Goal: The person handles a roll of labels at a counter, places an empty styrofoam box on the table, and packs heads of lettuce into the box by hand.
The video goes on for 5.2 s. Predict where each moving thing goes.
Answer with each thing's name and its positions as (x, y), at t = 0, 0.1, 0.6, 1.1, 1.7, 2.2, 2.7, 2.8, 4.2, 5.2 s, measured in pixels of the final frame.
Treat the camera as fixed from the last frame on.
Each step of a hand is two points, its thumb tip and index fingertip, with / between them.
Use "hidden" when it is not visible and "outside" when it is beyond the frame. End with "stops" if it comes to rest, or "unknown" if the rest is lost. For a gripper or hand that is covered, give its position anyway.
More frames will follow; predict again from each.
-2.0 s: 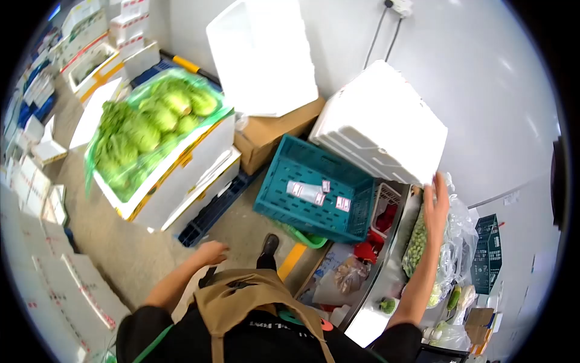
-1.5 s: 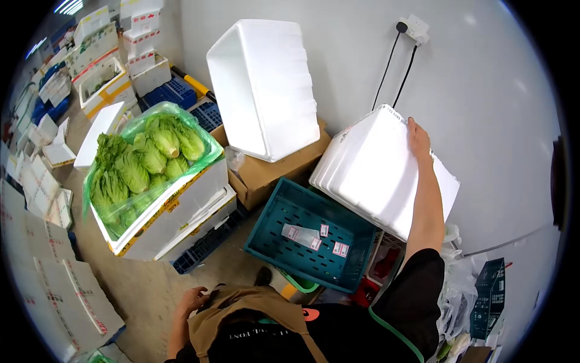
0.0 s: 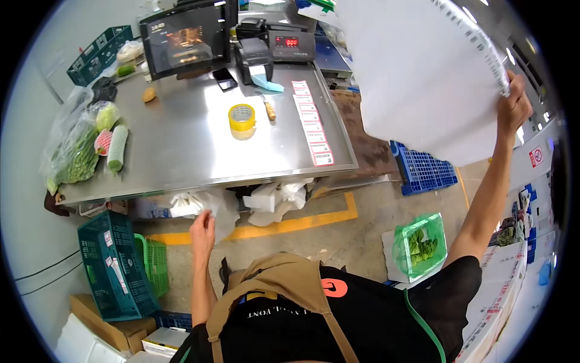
empty white styrofoam box: (421, 77) (426, 88) (399, 103) (382, 110) (374, 92) stops
yellow tape roll: (242, 118) (242, 118) (242, 118) (242, 118) (242, 118) (242, 118) (242, 118) (242, 118) (242, 118) (230, 115)
left hand: (212, 218)/(209, 211) (225, 197)/(221, 189) (253, 167)/(249, 161) (247, 166)/(239, 159) (255, 161)/(248, 154) (256, 158)/(250, 152) (257, 155)/(253, 149) (258, 155)/(254, 149) (258, 155)/(254, 149) (251, 155)/(249, 150)
right hand: (516, 78)/(508, 69) (494, 83)/(489, 79) (427, 102)/(425, 104) (399, 140)/(400, 140) (374, 76)/(372, 68) (310, 70)/(309, 57) (308, 66)/(304, 53) (308, 66)/(304, 53) (308, 66)/(304, 53) (239, 127)/(226, 116)

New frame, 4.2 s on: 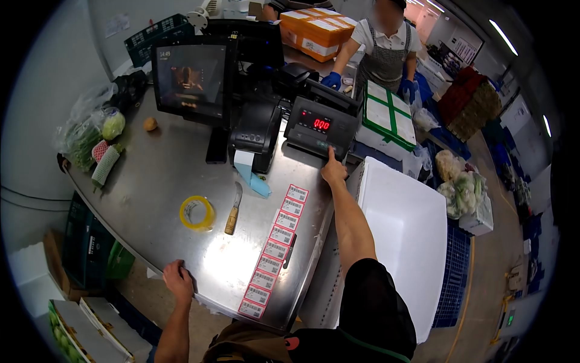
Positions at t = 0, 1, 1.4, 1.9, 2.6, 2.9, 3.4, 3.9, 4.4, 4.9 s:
yellow tape roll: (197, 212) (186, 206) (200, 213) (167, 193) (139, 151) stops
clear glass bottle with sleeve: hidden hidden hidden (160, 102) (160, 102) (163, 97) (159, 101) (93, 129) (86, 156) (58, 185)
white bottle cap: hidden hidden hidden (161, 89) (161, 89) (166, 87) (161, 90) (84, 118) (61, 135) (40, 122)
left hand: (182, 270)/(181, 263) (175, 267)/(175, 261) (191, 285)/(190, 278) (127, 260)/(133, 257) (93, 233)/(97, 232) (74, 184)/(78, 183) (75, 154)/(78, 149) (92, 135)/(92, 118) (71, 163)/(79, 137) (36, 186)/(50, 156)
right hand: (327, 168)/(332, 146) (183, 228)/(174, 210) (197, 230)/(195, 220) (163, 208)/(163, 199) (119, 124)/(123, 112) (159, 91)/(169, 78) (155, 89)/(163, 82) (80, 121)/(84, 107) (55, 147)/(57, 130) (30, 139)/(29, 113)

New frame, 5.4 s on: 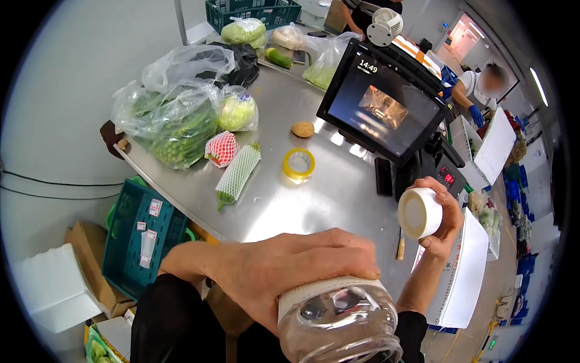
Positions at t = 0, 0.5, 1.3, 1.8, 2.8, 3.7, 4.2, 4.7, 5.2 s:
clear glass bottle with sleeve: (335, 318) (358, 302) (358, 243) (318, 187) (301, 95) (322, 107) (332, 112) (332, 112) hidden
white bottle cap: (420, 212) (423, 218) (451, 227) (345, 184) (304, 80) (328, 93) (338, 99) (338, 99) hidden
left hand: (317, 338)/(378, 267) (386, 318)/(409, 291) (380, 232)/(392, 185) (314, 205)/(326, 147) (304, 110)/(296, 92) (318, 115)/(312, 102) (313, 109)/(307, 98) (289, 295)/(282, 288) outside
right hand: (420, 245)/(437, 194) (418, 250)/(438, 202) (444, 246)/(475, 212) (353, 191)/(329, 164) (298, 91)/(305, 70) (303, 102)/(302, 94) (326, 218)/(324, 208) (323, 280)/(316, 281) outside

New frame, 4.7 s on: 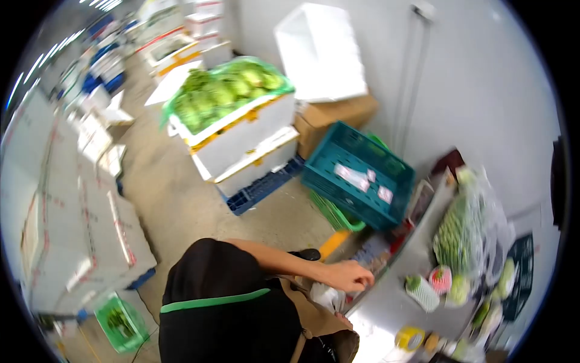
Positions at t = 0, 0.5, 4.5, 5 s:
green-lined foam box of lettuce: (231, 113) (231, 113) (173, 241) (313, 351)
leafy lettuce head: (195, 81) (195, 81) (103, 210) outside
pair of romaine lettuce heads: (243, 82) (243, 82) hidden (209, 354)
left hand: (362, 287)/(368, 282) (200, 178)/(202, 175) unknown
right hand: (333, 322)/(337, 315) (258, 198)/(255, 189) (98, 179)/(104, 195) unknown

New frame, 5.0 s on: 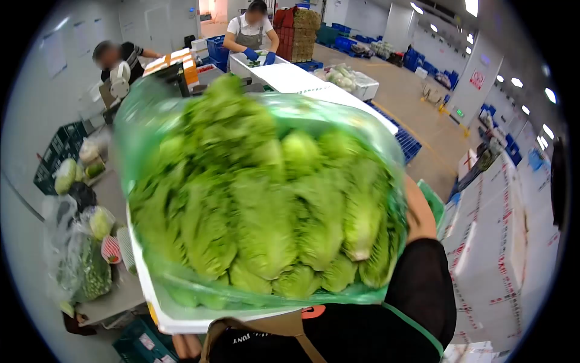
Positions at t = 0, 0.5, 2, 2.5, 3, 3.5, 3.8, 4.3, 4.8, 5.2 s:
green-lined foam box of lettuce: (263, 209) (240, 201) (250, 207) (253, 202) (254, 208) (240, 206) (247, 212) (246, 214) (250, 206) (270, 178)
strip of red and white labels: hidden hidden (312, 41) (260, 105) (273, 125) (261, 128) (272, 120) (268, 131) (276, 124) (276, 124)
leafy lettuce head: (228, 123) (189, 134) (188, 126) stops
pair of romaine lettuce heads: (343, 211) (292, 155) (273, 146) stops
right hand: (366, 111)/(356, 117) (313, 112)/(307, 118) (290, 27)/(287, 22) (277, 128)/(272, 126) (271, 135)/(265, 135) (264, 123)/(263, 126) (266, 117)/(260, 111) (252, 119)/(254, 119) (257, 112)/(255, 107) (331, 104)/(327, 94)

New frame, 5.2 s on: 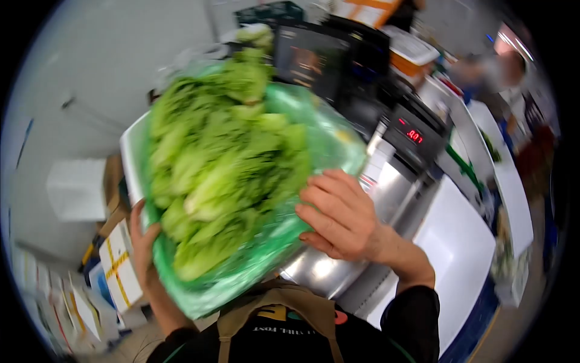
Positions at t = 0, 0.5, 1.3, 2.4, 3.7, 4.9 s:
green-lined foam box of lettuce: (236, 186) (232, 171) (236, 181) stops
leafy lettuce head: (246, 74) (246, 74) (239, 68) (439, 262) (400, 325) hidden
pair of romaine lettuce heads: (227, 168) (227, 168) (227, 168) (227, 168) (227, 168) (242, 117)
left hand: (157, 228)/(145, 202) (134, 213)/(112, 195) (150, 144)/(109, 98) (436, 260)/(436, 232) (154, 181)/(157, 155) (184, 107)/(195, 70)
right hand: (304, 229)/(307, 208) (245, 106)/(258, 72) (248, 34)/(240, 59) (466, 261)/(460, 256) (370, 182)/(367, 154) (214, 159)/(249, 89)

